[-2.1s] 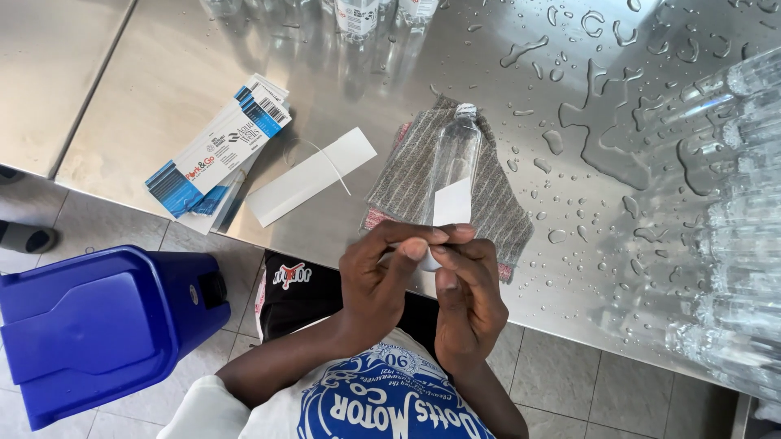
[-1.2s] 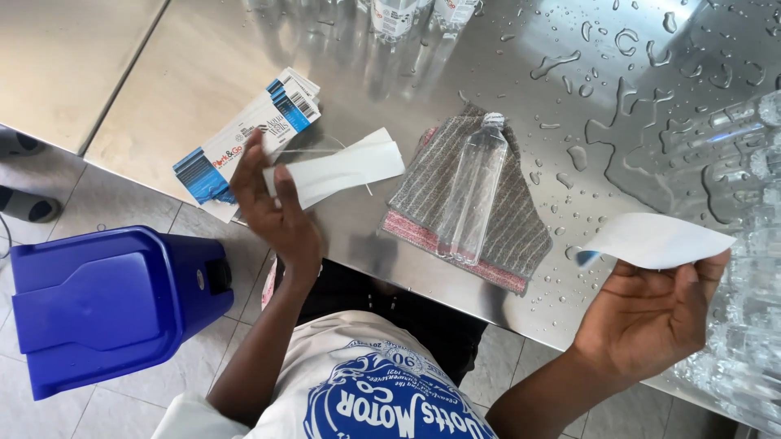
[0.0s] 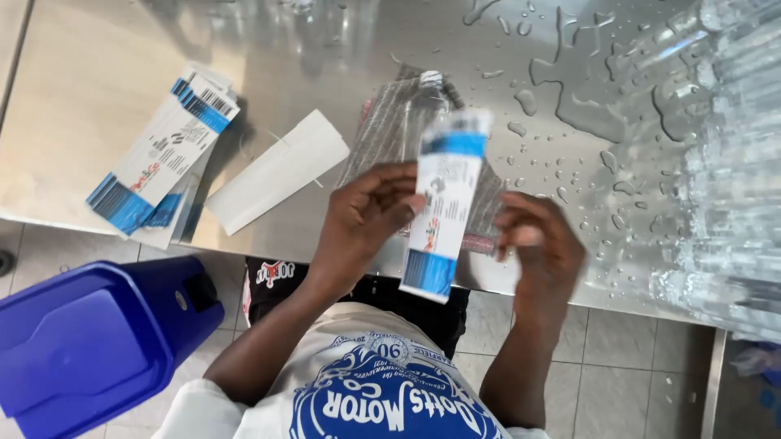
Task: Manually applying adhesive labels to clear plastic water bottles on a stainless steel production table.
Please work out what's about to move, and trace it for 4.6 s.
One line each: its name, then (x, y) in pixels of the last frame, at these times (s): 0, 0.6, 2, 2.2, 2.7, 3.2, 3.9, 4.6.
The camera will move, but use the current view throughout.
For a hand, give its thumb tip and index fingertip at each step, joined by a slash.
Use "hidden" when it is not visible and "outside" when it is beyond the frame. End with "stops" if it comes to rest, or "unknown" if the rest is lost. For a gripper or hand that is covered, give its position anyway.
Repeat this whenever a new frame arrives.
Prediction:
clear plastic water bottle: (422, 119) (422, 119) (440, 131) (440, 131) (442, 140) (439, 166) (393, 221) (467, 231)
blue and white bottle label: (443, 205) (462, 196) (431, 199) (429, 198) (429, 193) (450, 253) (424, 261) (475, 281)
left hand: (417, 206)/(419, 166) (422, 247)/(409, 197) (410, 204)/(397, 176) (409, 203)/(397, 176) (418, 194)/(410, 170) (352, 203)/(366, 103) (422, 217)/(386, 152) (502, 272)/(502, 171)
right hand: (507, 233)/(507, 204) (481, 200)/(491, 188) (451, 204)/(463, 194) (446, 201)/(457, 194) (426, 217)/(459, 192) (441, 291)/(485, 220) (401, 272)/(449, 205) (439, 272)/(469, 209)

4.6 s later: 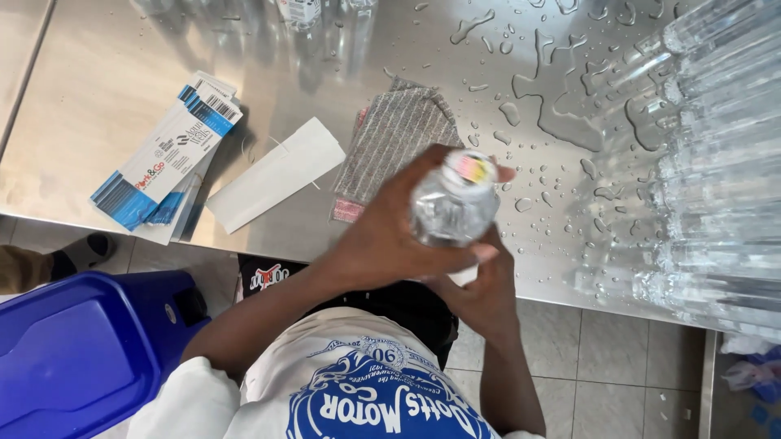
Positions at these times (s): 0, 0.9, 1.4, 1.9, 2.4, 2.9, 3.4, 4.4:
clear plastic water bottle: (451, 210) (442, 300) (417, 294) (415, 123) outside stops
clear plastic water bottle: hidden hidden hidden hidden hidden outside (686, 58) (431, 168)
blue and white bottle label: (461, 268) (433, 225) (411, 221) (375, 131) (350, 9) stops
grey striped cloth with pink edge: (397, 149) (397, 149) (397, 149) (397, 149) (397, 149) (397, 149) (397, 149) (432, 172)
left hand: (485, 252)/(483, 162) (428, 262)/(427, 239) (413, 236)/(412, 208) (376, 223)/(329, 178) (350, 216)/(312, 187) (350, 214)/(325, 187) (370, 201)/(371, 176) (383, 184)/(358, 165)
right hand: (428, 265)/(456, 206) (410, 299)/(439, 290) (404, 300)/(432, 252) (383, 146)/(423, 84) outside (760, 33)/outside (682, 45)/outside (481, 198)/(496, 176)

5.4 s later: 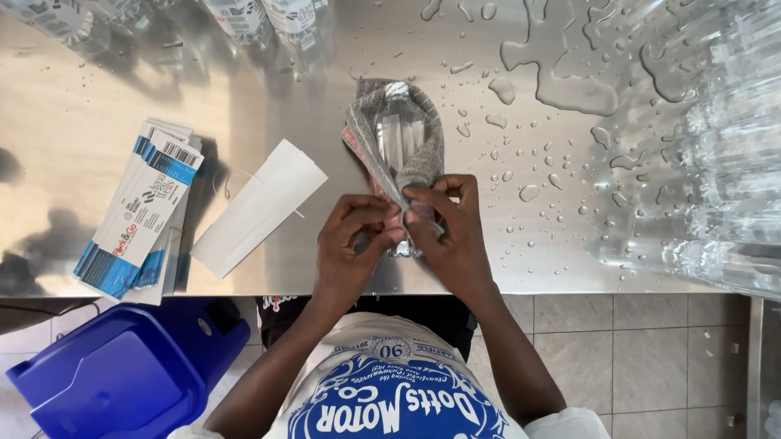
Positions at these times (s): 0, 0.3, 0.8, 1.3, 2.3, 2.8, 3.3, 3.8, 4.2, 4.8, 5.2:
clear plastic water bottle: (400, 152) (408, 145) (406, 172) stops
blue and white bottle label: (144, 213) (144, 213) (144, 213) (144, 213) (132, 215) (386, 248) (388, 239) (412, 247) (422, 263) (401, 263) (451, 234)
white label backing strip: hidden hidden hidden hidden hidden (396, 234) (397, 227) (418, 238) (425, 254) (403, 257) (435, 229)
grey striped cloth with pink edge: (398, 159) (399, 145) (394, 153) (394, 179) stops
left hand: (405, 230)/(398, 207) (406, 215)/(407, 171) (367, 226)/(378, 182) (243, 218)/(246, 198) (159, 211)/(164, 214) (336, 241)/(336, 217) (366, 251)/(361, 227) (384, 252)/(381, 236) (385, 259)/(399, 231) (382, 252)/(363, 210) (384, 314)/(400, 265)
right hand: (409, 215)/(407, 190) (426, 192)/(423, 164) (433, 241)/(430, 223) (495, 235)/(499, 222) (463, 242)/(466, 229) (391, 253)/(388, 219) (382, 261)/(389, 224) (405, 261)/(417, 225) (452, 237)/(449, 224) (438, 261)/(437, 240) (490, 286)/(496, 269)

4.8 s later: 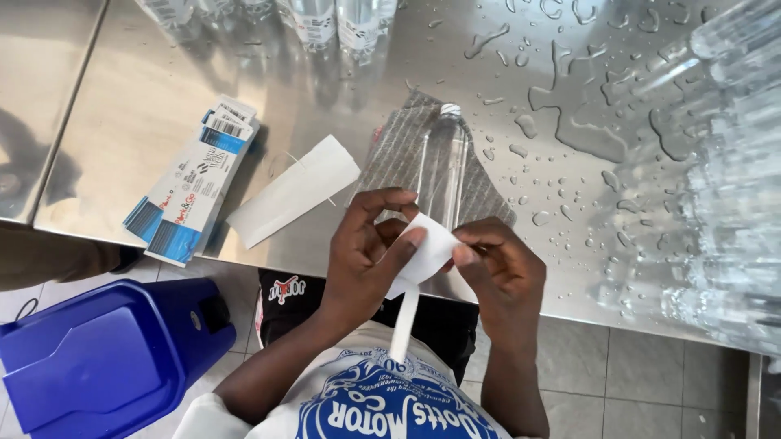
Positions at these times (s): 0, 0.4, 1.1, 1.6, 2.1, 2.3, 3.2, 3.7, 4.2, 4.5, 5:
blue and white bottle label: (425, 250) (478, 223) (435, 242) (508, 203) (606, 230) (519, 263) (453, 239) (453, 239) (448, 223) stops
white label backing strip: (419, 259) (453, 235) (398, 230) (337, 172) (292, 195) stops
left hand: (414, 231)/(401, 194) (411, 279)/(429, 242) (379, 218)/(401, 226) (251, 174)/(280, 139) (274, 236)/(242, 229) (438, 292)/(438, 249) (441, 252)/(445, 201) (413, 265)/(413, 231) (424, 221)/(411, 199) stops
right hand: (460, 250)/(461, 232) (507, 270)/(513, 260) (461, 254)/(451, 226) (579, 235)/(592, 216) (645, 261)/(662, 240) (571, 286)/(596, 261) (505, 278)/(501, 247) (491, 244)/(502, 223) (466, 221)/(476, 215) stops

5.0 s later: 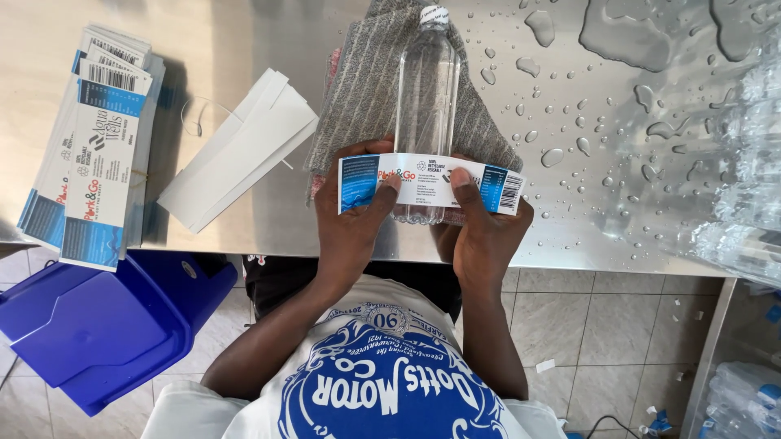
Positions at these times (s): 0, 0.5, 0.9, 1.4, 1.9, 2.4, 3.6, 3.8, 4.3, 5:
clear plastic water bottle: (426, 117) (430, 121) (465, 156) (345, 308) outside (324, 360) outside (402, 422) (377, 392) outside
blue and white bottle label: (430, 183) (427, 176) (434, 203) (427, 220) (397, 267) (418, 283) (413, 231) (404, 229) (373, 227) (268, 78)
left hand: (398, 180)/(387, 151) (400, 180)/(391, 142) (393, 213)/(392, 155) (354, 183)/(320, 77) (389, 245)/(325, 160) (394, 263)/(374, 154) (399, 278)/(410, 242) (399, 254)/(402, 241) (387, 243)/(381, 230) outside
right hand: (449, 175)/(463, 166) (438, 182)/(458, 172) (441, 236)/(521, 166) (451, 257)/(551, 171) (374, 277)/(436, 201) (421, 302)/(420, 198) (381, 310)/(440, 313) (391, 308)/(413, 315) (383, 293)/(408, 288) (470, 236)/(531, 161)

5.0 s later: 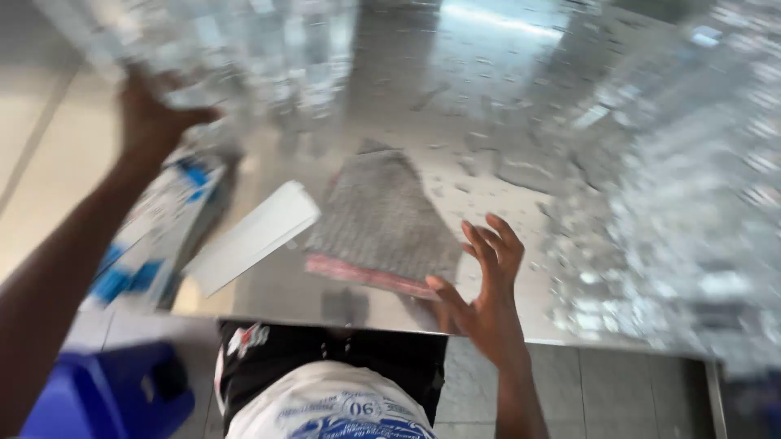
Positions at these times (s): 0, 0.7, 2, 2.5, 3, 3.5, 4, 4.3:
clear plastic water bottle: (171, 67) (257, 60) stops
clear plastic water bottle: hidden (651, 68) (384, 215) (380, 213) (378, 198) (375, 197) (375, 198) (377, 207)
blue and white bottle label: (302, 178) (244, 87) stops
grey striped cloth with pink edge: (382, 226) (382, 226) (388, 222) (385, 214) (375, 196) (372, 187) (372, 189) (370, 194)
left hand: (225, 111)/(182, 81) (205, 180)/(165, 120) (336, 252)/(320, 253) (357, 250)/(335, 228) (375, 264)/(372, 241) (385, 244)/(382, 239) (369, 254)/(369, 251) (364, 244)/(363, 241)
right hand: (435, 280)/(468, 224) (695, 68)/(749, 14) (377, 191)/(371, 155) (438, 260)/(451, 250) (390, 261)/(390, 247) (393, 239)/(388, 231) (395, 219)/(394, 207) (401, 243)/(402, 218)

